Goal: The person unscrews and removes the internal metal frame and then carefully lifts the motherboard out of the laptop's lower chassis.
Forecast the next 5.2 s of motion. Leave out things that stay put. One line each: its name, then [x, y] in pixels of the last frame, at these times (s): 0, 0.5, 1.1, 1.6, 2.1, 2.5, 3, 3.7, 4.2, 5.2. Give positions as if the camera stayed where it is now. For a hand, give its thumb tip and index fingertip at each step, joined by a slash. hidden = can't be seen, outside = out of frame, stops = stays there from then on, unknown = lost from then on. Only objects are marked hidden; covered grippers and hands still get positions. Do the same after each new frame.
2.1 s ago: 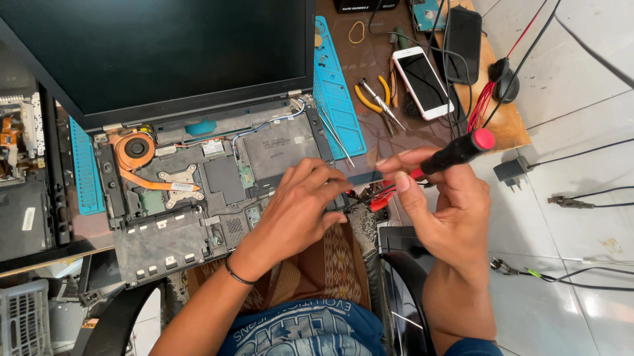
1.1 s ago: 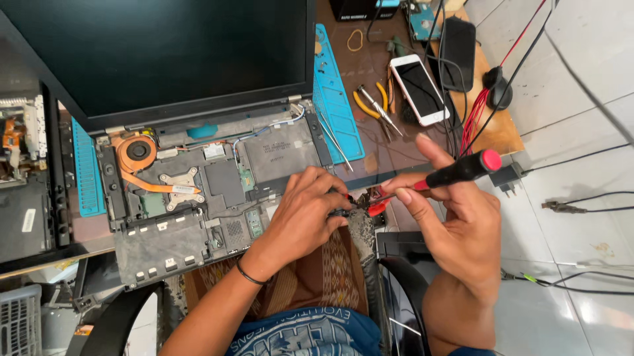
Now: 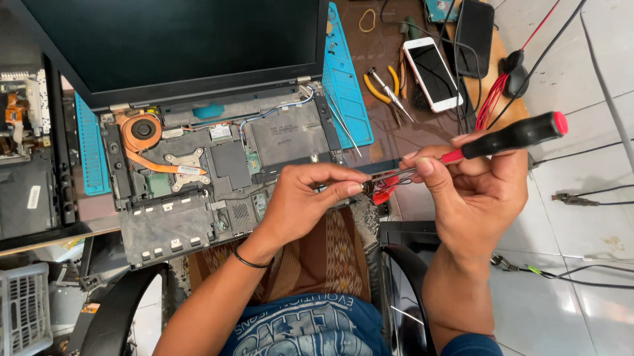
black and red screwdriver: [460, 154] [472, 160] [434, 160] [387, 190] [380, 196] [477, 118] [423, 83] [416, 89] [419, 90] [403, 100]
left hand: [360, 192]/[365, 185] [299, 188]/[309, 175] [228, 232]/[227, 203] [291, 250]/[287, 208] [298, 216]/[301, 191] [346, 170]/[364, 145] [369, 145]/[383, 136] [368, 145]/[374, 149] [367, 144]/[374, 148] [378, 145]/[371, 145]
right hand: [426, 162]/[463, 153] [444, 164]/[481, 148] [413, 157]/[506, 99] [362, 188]/[367, 196] [357, 196]/[362, 195] [550, 97]/[514, 74] [468, 56]/[440, 39] [455, 73]/[429, 32] [446, 70]/[468, 61] [468, 72]/[424, 65]

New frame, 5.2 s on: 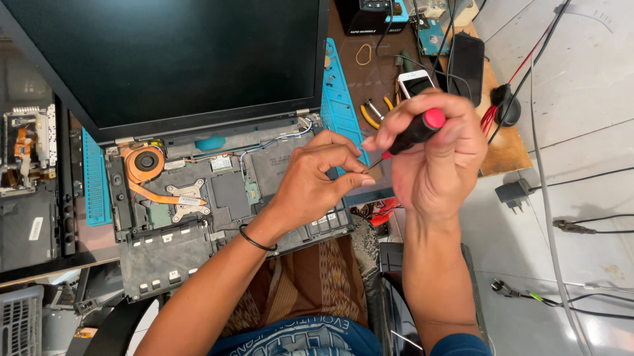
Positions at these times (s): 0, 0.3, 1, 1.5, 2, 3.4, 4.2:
black and red screwdriver: [394, 149] [395, 154] [391, 144] [395, 144] [387, 133] [440, 141] [411, 113]
left hand: [373, 183]/[366, 182] [380, 189]/[362, 186] [377, 183]/[371, 171] [378, 181]/[377, 171] [375, 182]/[358, 177] [338, 208]/[339, 188] [332, 182]/[336, 168]
right hand: [453, 130]/[414, 116] [440, 149]/[445, 121] [431, 139]/[426, 90] [399, 149]/[436, 104] [379, 146]/[398, 128] [410, 151]/[442, 111] [385, 124]/[418, 132]

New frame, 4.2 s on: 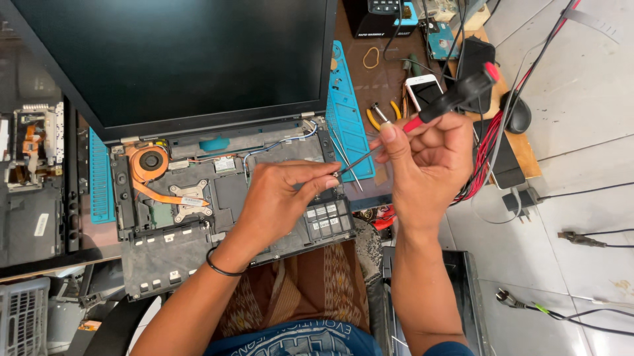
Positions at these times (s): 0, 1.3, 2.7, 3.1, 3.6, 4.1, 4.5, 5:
black and red screwdriver: [418, 121] [373, 214] [370, 217] [371, 218] [388, 212] [378, 212] [363, 213] [374, 202]
black plastic grid frame: [324, 220] [324, 220] [324, 220] [324, 221] [360, 210] [325, 222] [303, 221] [250, 165]
left hand: [336, 188]/[340, 174] [309, 260]/[300, 228] [309, 255]/[301, 227] [309, 254]/[301, 229] [308, 254]/[301, 229] [302, 236]/[306, 225] [271, 227]/[279, 215] [179, 201]/[185, 197]
right hand: [391, 131]/[425, 140] [349, 223]/[359, 225] [352, 220]/[380, 231] [354, 222]/[375, 235] [369, 218]/[381, 228] [357, 222]/[359, 215] [341, 221]/[345, 218] [357, 214]/[348, 205]

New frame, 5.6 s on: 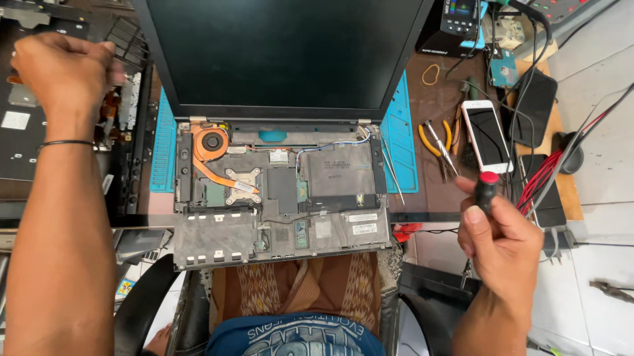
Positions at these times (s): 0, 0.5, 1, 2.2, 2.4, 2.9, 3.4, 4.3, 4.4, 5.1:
black and red screwdriver: [481, 210] [506, 226] [487, 267] [522, 267] [523, 270] [525, 263] [519, 274] [504, 277] [499, 276] [490, 287]
black plastic grid frame: [127, 42] [139, 62] stops
left hand: [108, 47]/[109, 66] [221, 194]/[220, 187] [269, 267]/[282, 258] [380, 265]/[387, 265] [384, 266]/[394, 261] [390, 268]/[397, 260] [392, 263]/[394, 253] [393, 264]/[397, 258] [392, 263]/[395, 252] [387, 265]/[395, 260]
right hand: [471, 213]/[465, 187] [525, 226]/[537, 210] [506, 263]/[593, 273] [534, 262]/[607, 266] [534, 269]/[609, 272] [542, 257]/[607, 263] [536, 269]/[606, 275] [518, 284]/[586, 285] [507, 281]/[572, 282] [481, 311]/[560, 267]

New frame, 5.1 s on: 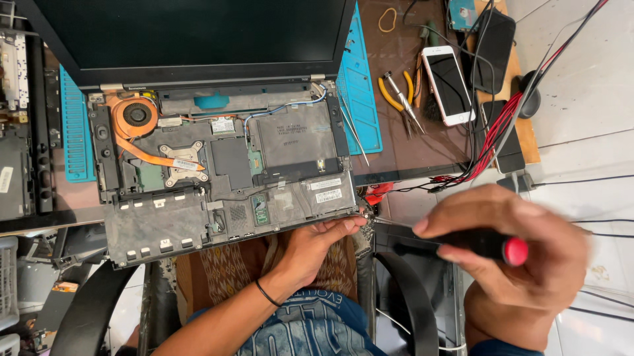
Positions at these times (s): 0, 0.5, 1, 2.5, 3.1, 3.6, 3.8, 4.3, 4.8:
black and red screwdriver: [451, 238] [443, 217] [434, 197] [492, 182] [520, 177] [437, 160] [383, 169] [327, 192] [312, 231]
left hand: [353, 229]/[362, 222] [382, 221]/[402, 191] [426, 225]/[395, 211] [344, 233]/[343, 207] [334, 221]/[318, 222] [300, 212]/[304, 208] [285, 232]/[282, 222] [288, 237]/[279, 223] [290, 251]/[289, 241]
right hand: [444, 264]/[523, 207] [462, 237]/[500, 215] [418, 213]/[442, 183] [464, 191]/[496, 154] [490, 185]/[521, 158] [406, 175]/[437, 150] [355, 189]/[384, 156] [310, 213]/[329, 187] [301, 249]/[295, 228]

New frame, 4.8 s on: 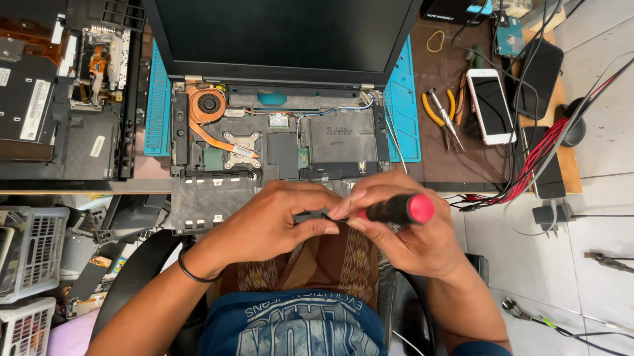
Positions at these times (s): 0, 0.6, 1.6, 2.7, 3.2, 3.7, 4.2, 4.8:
black and red screwdriver: [369, 214] [367, 228] [367, 204] [379, 202] [471, 167] [466, 167] [375, 170] [262, 210]
left hand: [342, 234]/[339, 226] [339, 235]/[344, 233] [341, 223]/[354, 219] [351, 246]/[354, 210] [312, 240]/[310, 213] [289, 209]/[297, 201] [284, 216]/[298, 191] [252, 237]/[259, 227]
right hand: [357, 229]/[353, 209] [397, 241]/[379, 227] [376, 231]/[387, 163] [350, 214]/[361, 188] [437, 177]/[448, 157] [434, 182]/[441, 157] [344, 187]/[348, 166] [241, 229]/[238, 203]

